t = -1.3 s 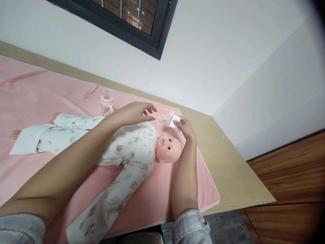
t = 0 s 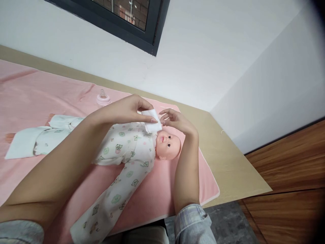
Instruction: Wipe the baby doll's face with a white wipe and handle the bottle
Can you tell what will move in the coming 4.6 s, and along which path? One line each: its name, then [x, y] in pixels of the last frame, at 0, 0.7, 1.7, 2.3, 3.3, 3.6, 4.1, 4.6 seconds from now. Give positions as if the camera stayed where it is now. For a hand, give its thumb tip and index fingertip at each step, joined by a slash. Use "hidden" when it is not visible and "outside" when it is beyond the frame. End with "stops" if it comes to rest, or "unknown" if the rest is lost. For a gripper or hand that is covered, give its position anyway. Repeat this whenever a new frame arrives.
white wipe: [152, 121] [153, 139] [153, 137] [153, 139] [154, 134] [155, 133] [158, 134] [158, 136]
left hand: [157, 121]/[150, 124] [159, 138]/[158, 141] [158, 136]/[162, 138] [160, 139]/[158, 139] [158, 134]/[159, 136] [159, 133]/[160, 135] [162, 134]/[163, 136] [162, 136]/[165, 138]
right hand: [163, 124]/[159, 115] [165, 127]/[164, 125] stops

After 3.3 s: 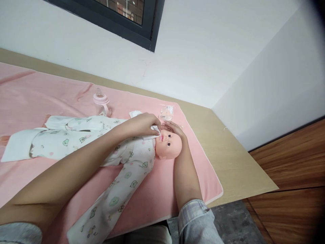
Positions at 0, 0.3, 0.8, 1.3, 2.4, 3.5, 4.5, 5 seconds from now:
white wipe: [153, 133] [154, 132] [157, 133] [157, 135] [153, 140] [156, 133] [158, 135] [157, 132]
left hand: [157, 133]/[158, 135] [158, 132]/[160, 134] [161, 133]/[163, 135] [161, 135]/[164, 137] [157, 139]/[159, 141] [160, 133]/[161, 135] [162, 136]/[165, 137] [161, 131]/[164, 128]

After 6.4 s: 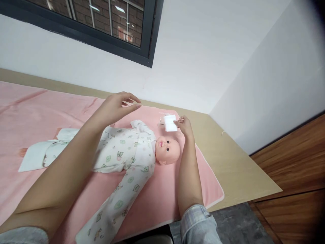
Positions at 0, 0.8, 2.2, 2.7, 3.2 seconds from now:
pink baby bottle: [108, 116] [108, 116] [107, 116] [137, 107] [144, 128]
left hand: [141, 106]/[140, 106] [123, 98]/[123, 98] [106, 122]/[106, 109] [140, 118]/[140, 107] [153, 139]/[154, 112]
right hand: [174, 121]/[179, 120] [169, 126]/[171, 120] [176, 134]/[182, 129] unknown

